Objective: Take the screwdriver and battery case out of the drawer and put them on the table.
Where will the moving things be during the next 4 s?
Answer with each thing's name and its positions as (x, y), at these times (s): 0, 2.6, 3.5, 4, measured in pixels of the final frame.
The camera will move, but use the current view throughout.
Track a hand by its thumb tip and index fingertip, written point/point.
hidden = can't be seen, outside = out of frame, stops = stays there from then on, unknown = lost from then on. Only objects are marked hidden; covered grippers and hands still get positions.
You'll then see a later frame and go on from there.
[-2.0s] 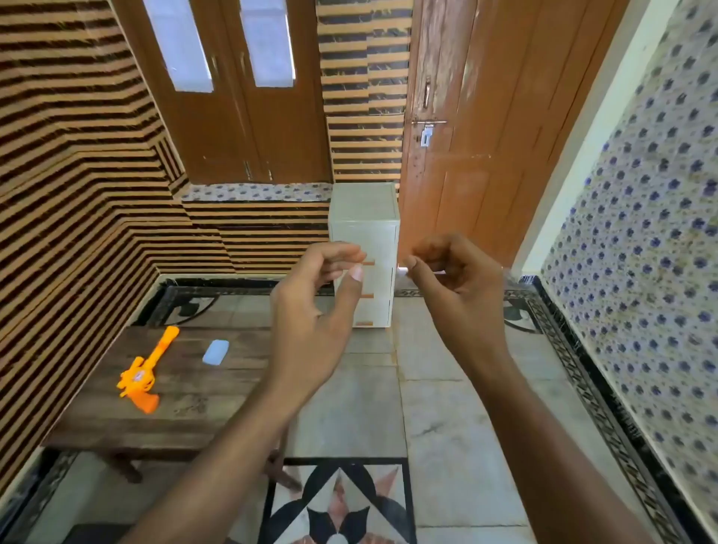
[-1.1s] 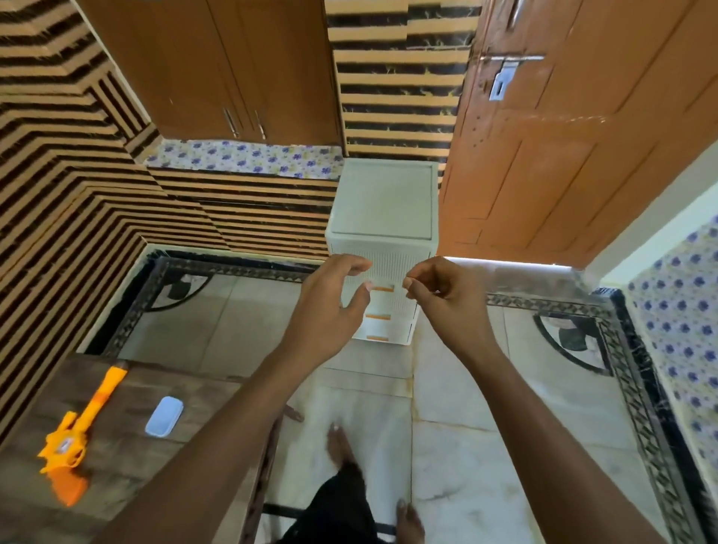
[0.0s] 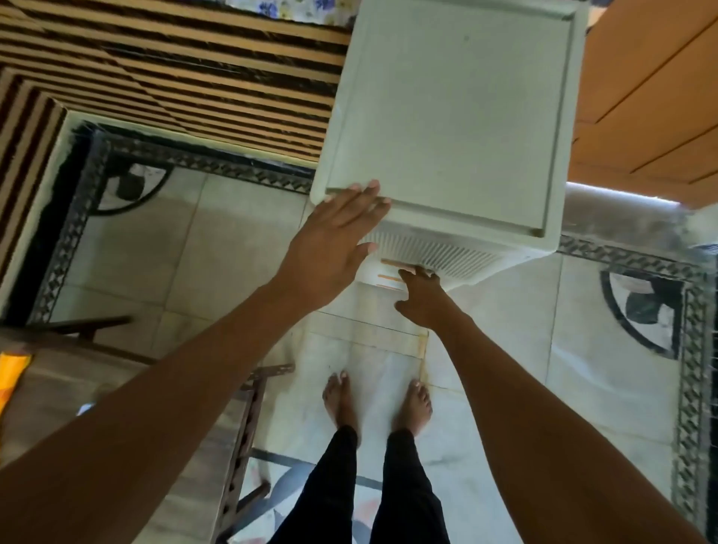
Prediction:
yellow screwdriver: hidden hidden (407, 182) (397, 144)
cream plastic battery case: hidden (441, 286) (512, 234) (502, 153)
right hand: (400, 306)/(403, 279) (445, 294)/(443, 302) (523, 276)/(516, 302) (522, 180)/(497, 201)

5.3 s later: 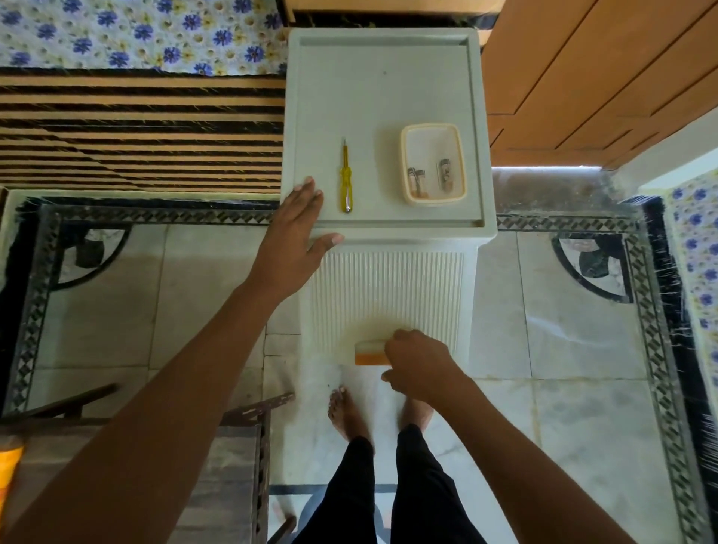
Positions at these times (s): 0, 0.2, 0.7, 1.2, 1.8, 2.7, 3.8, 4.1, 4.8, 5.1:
yellow screwdriver: (347, 179) (347, 179) (347, 179) (347, 179) (347, 179) (345, 192) outside outside outside outside
cream plastic battery case: (433, 164) (433, 164) (433, 164) (433, 164) (433, 164) (429, 191) outside outside hidden outside
white ribbed drawer front with orange handle: (387, 303) (389, 289) (383, 257) stops
left hand: (337, 236)/(312, 191) (333, 255)/(313, 193) (323, 245)/(312, 190) (321, 244)/(310, 190) (333, 249)/(312, 197) (340, 209)/(333, 210) outside outside outside outside
right hand: (384, 371)/(392, 358) (383, 348)/(388, 331) (409, 293)/(420, 276) (409, 266)/(434, 265) (446, 247)/(446, 248) (442, 210)/(457, 229) outside outside outside outside

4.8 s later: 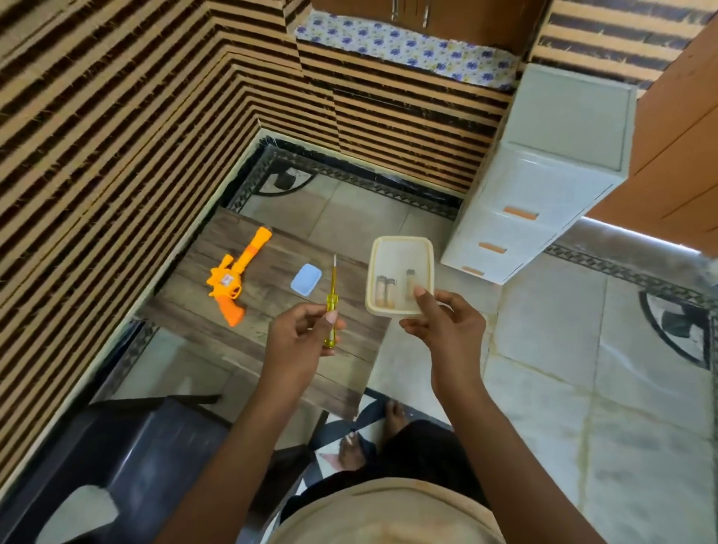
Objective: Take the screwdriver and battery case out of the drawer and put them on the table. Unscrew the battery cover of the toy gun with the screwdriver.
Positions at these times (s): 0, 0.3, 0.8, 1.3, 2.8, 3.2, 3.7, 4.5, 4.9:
yellow screwdriver: (332, 302) (305, 273) (277, 234) (235, 217) (284, 277) (280, 275) (236, 328) (242, 302) (251, 297)
cream plastic battery case: (401, 276) (378, 241) (338, 222) (297, 231) (339, 293) stops
orange toy gun: (229, 279) (229, 279) (229, 279) (229, 279) (229, 279) (229, 279) (229, 279) (239, 270) (242, 271)
left hand: (330, 314)/(334, 312) (305, 284)/(307, 284) (276, 245)/(279, 243) (229, 224)/(233, 224) (286, 281)/(281, 281) (282, 277)/(278, 279) (237, 333)/(229, 334) (223, 290)/(209, 277) (232, 287)/(207, 275)
right hand: (421, 288)/(422, 292) (397, 249)/(400, 254) (350, 230)/(355, 235) (295, 243)/(293, 249) (340, 302)/(338, 302) (332, 311)/(332, 316) (253, 346)/(249, 322) (233, 299)/(238, 297) (248, 293)/(247, 291)

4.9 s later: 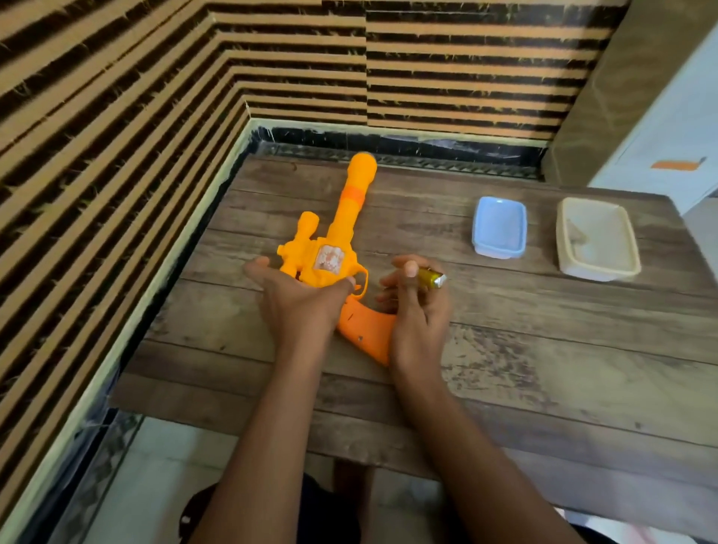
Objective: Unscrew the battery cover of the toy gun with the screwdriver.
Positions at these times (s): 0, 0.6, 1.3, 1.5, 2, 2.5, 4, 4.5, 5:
yellow screwdriver: (420, 276) (436, 247) (425, 258) (404, 254) (399, 260) (403, 262) (393, 272) (402, 268) (400, 269)
orange toy gun: (332, 255) (333, 230) (347, 226) (348, 227) (347, 228) (350, 228) stops
left hand: (350, 270)/(275, 259) (355, 247)/(327, 247) (369, 253)/(366, 248) (373, 254)/(367, 244) (371, 258)/(367, 247) (372, 256)/(367, 248) (382, 264)/(374, 250) (378, 258)/(374, 246) (379, 255)/(373, 242)
right hand: (412, 264)/(398, 265) (431, 227)/(405, 236) (422, 236)/(409, 259) (391, 247)/(396, 264) (392, 270)/(389, 227) (401, 267)/(407, 216) (402, 263)/(391, 242) (416, 251)/(401, 236) (411, 250)/(404, 232)

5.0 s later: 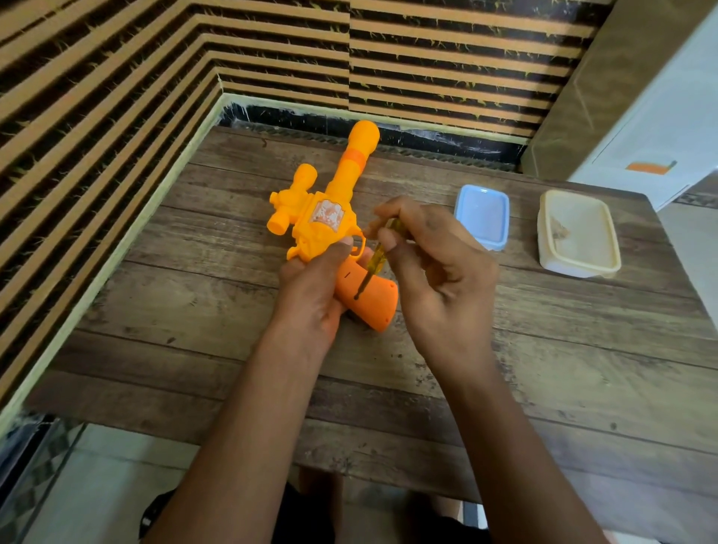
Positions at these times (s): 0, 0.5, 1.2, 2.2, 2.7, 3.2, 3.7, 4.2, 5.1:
right hand: (388, 238)/(381, 217) (374, 243)/(373, 217) (388, 248)/(378, 208) (394, 241)/(383, 208) (399, 247)/(379, 217) (404, 237)/(388, 216) (390, 245)/(381, 211) (396, 253)/(380, 213) (394, 236)/(386, 213)

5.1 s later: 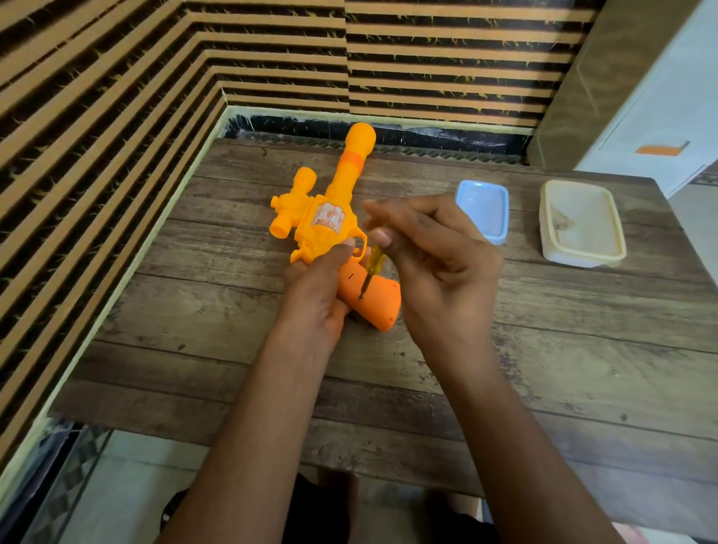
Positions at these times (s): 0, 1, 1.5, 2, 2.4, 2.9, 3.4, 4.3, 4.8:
right hand: (385, 234)/(374, 212) (388, 235)/(381, 201) (380, 228)/(387, 191) (368, 234)/(373, 210) (400, 235)/(381, 205) (386, 233)/(379, 206) (372, 237)/(370, 214) (368, 241)/(366, 216) (362, 241)/(361, 214)

